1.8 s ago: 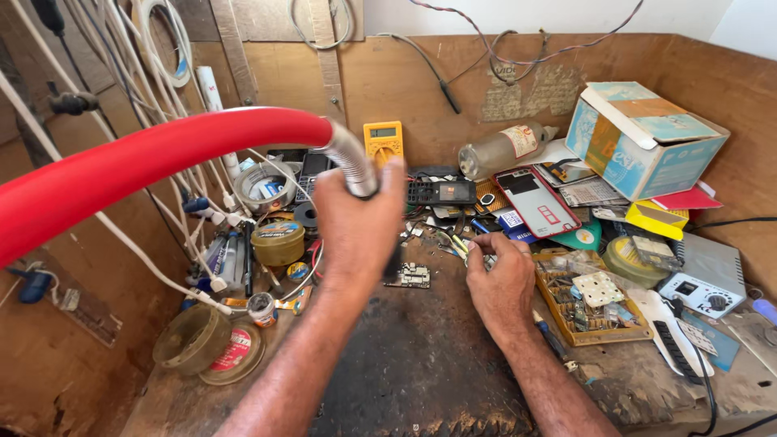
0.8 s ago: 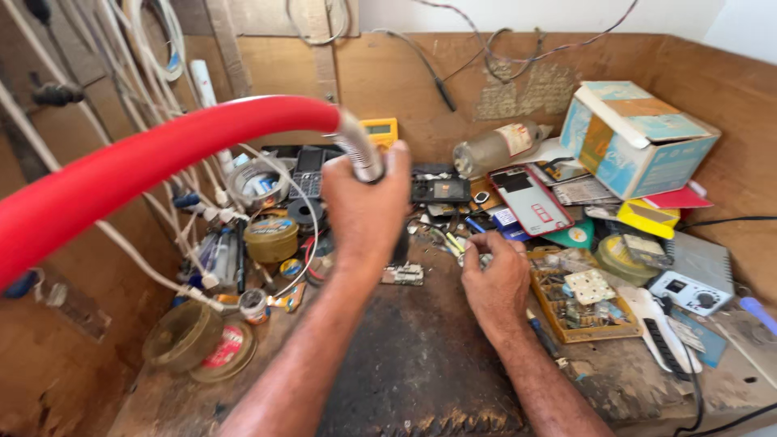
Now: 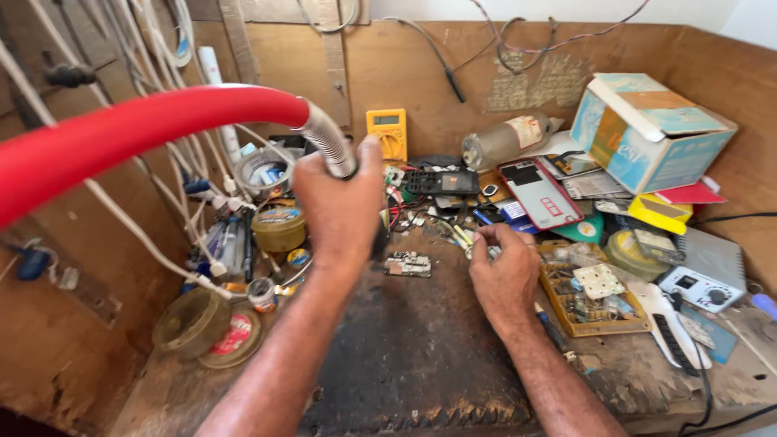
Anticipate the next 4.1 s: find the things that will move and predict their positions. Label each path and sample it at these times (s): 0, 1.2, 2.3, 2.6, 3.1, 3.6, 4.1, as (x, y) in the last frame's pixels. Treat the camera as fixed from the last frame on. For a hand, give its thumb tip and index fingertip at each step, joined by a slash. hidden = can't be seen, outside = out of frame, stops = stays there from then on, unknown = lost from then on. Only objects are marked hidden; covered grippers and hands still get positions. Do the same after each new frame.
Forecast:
hot air gun with red hose: (341, 165) (380, 168) (364, 171) (371, 163) (386, 164) (394, 163) (382, 165)
left hand: (382, 141)/(386, 177) (409, 135)/(410, 170) (402, 143)/(405, 180) (407, 134)/(408, 174) (411, 134)/(412, 174) (421, 133)/(419, 174) (412, 135)/(413, 177)
right hand: (477, 236)/(481, 233) (463, 238)/(468, 231) (463, 245)/(465, 238) (464, 241)/(466, 236) stops

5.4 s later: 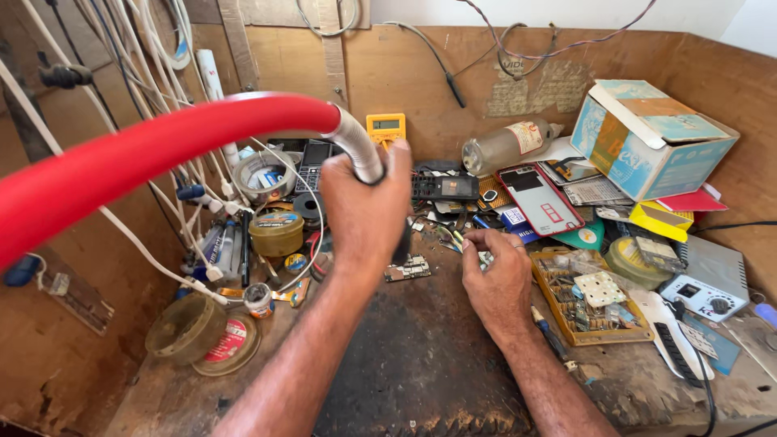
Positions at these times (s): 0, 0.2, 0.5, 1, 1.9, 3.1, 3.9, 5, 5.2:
hot air gun with red hose: (369, 170) (383, 173) (397, 166) (400, 151) (384, 159) (392, 168) (356, 164) (366, 157) (372, 156)
left hand: (396, 148)/(397, 183) (407, 139)/(407, 177) (424, 137)/(423, 179) (422, 126)/(419, 160) (413, 135)/(413, 177) (421, 142)/(422, 181) (386, 138)/(389, 174) (403, 130)/(405, 172) (403, 134)/(405, 171)
right hand: (468, 245)/(470, 242) (468, 243)/(470, 238) (470, 243)/(472, 239) (474, 235)/(476, 230) (473, 241)/(474, 237) (469, 243)/(483, 220) stops

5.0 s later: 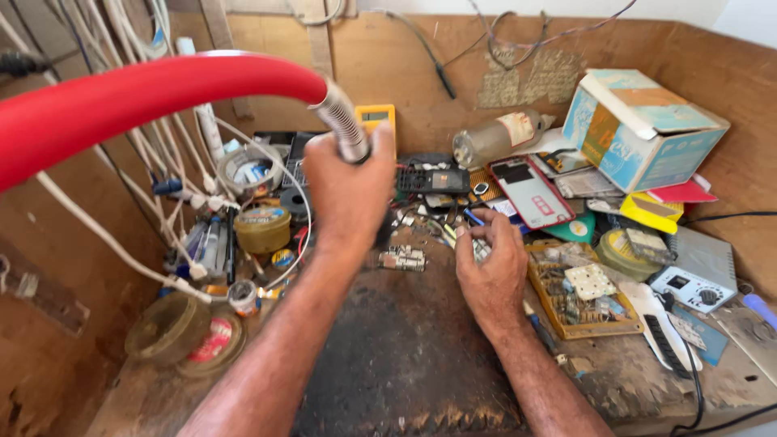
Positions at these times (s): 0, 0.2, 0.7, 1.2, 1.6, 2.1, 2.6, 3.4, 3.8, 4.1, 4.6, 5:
hot air gun with red hose: (353, 149) (359, 148) (378, 151) (391, 155) (379, 154) (375, 154) (374, 157) (337, 158) (355, 167) (377, 163) (390, 162) (371, 155)
left hand: (390, 121)/(393, 164) (390, 125)/(393, 163) (407, 121)/(408, 161) (422, 121)/(417, 167) (417, 129)/(418, 171) (413, 127)/(416, 174) (405, 130)/(409, 172) (374, 128)/(382, 170) (384, 131)/(389, 169) (404, 129)/(405, 170) (418, 125)/(414, 170) (406, 124)/(411, 169)

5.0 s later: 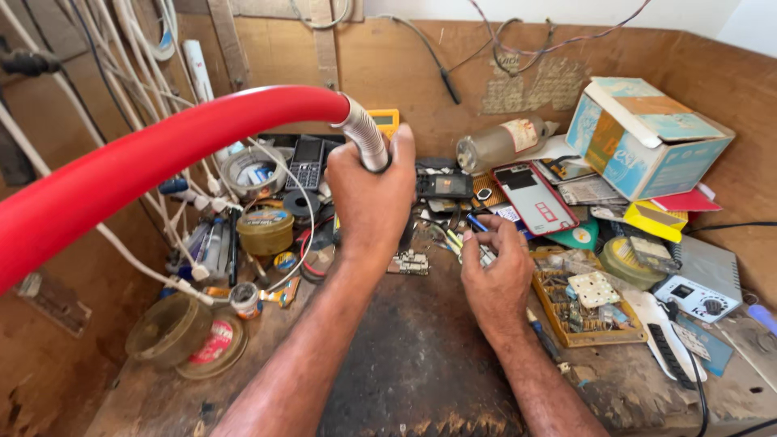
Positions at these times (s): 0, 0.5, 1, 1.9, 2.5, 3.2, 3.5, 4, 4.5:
hot air gun with red hose: (375, 159) (380, 160) (342, 171) (340, 163) (376, 174) (392, 156) (388, 161) (371, 167) (367, 163)
left hand: (411, 129)/(415, 174) (416, 133)/(416, 180) (381, 139)/(384, 183) (375, 126)/(368, 178) (405, 138)/(405, 181) (429, 126)/(425, 168) (418, 132)/(419, 179) (398, 134)/(397, 176) (401, 133)/(399, 173)
right hand: (469, 233)/(484, 221) (469, 234)/(483, 220) (467, 233)/(481, 221) (451, 253)/(451, 245) (468, 241)/(468, 233) (474, 236)/(477, 230) stops

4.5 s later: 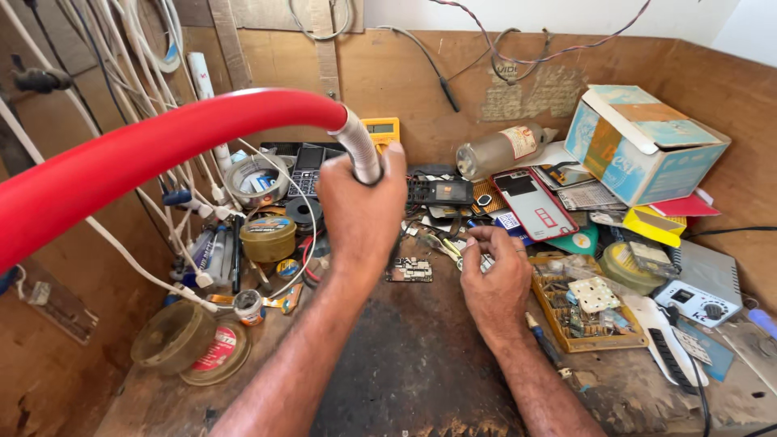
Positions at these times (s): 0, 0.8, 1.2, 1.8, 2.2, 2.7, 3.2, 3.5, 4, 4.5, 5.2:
hot air gun with red hose: (368, 171) (377, 176) (385, 176) (380, 167) (381, 184) (348, 176) (372, 170) (385, 176) (374, 173) (347, 178) (366, 167)
left hand: (401, 142)/(399, 181) (414, 143)/(415, 184) (410, 143)/(409, 188) (417, 139)/(417, 182) (410, 146)/(409, 185) (384, 146)/(387, 186) (407, 140)/(411, 182) (422, 141)/(417, 190) (416, 140)/(415, 183) (387, 147)/(390, 184) (403, 139)/(404, 184)

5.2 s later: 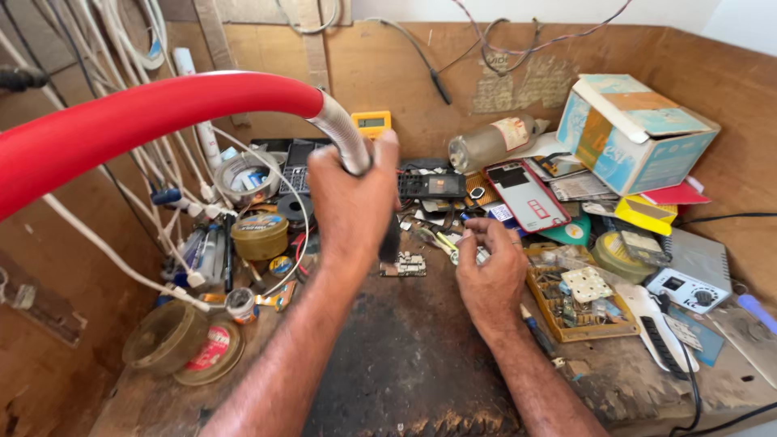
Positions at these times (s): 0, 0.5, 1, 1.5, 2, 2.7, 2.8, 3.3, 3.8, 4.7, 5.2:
hot air gun with red hose: (357, 161) (362, 159) (378, 160) (374, 160) (362, 163) (327, 163) (339, 170) (352, 171) (379, 161) (373, 151) (372, 145)
left hand: (394, 133)/(396, 178) (404, 131)/(404, 172) (416, 132)/(416, 179) (413, 129)/(412, 176) (399, 131)/(401, 174) (365, 134)/(366, 180) (368, 137)/(369, 181) (379, 137)/(383, 178) (406, 129)/(403, 175) (410, 125)/(411, 170) (409, 116)/(405, 165)

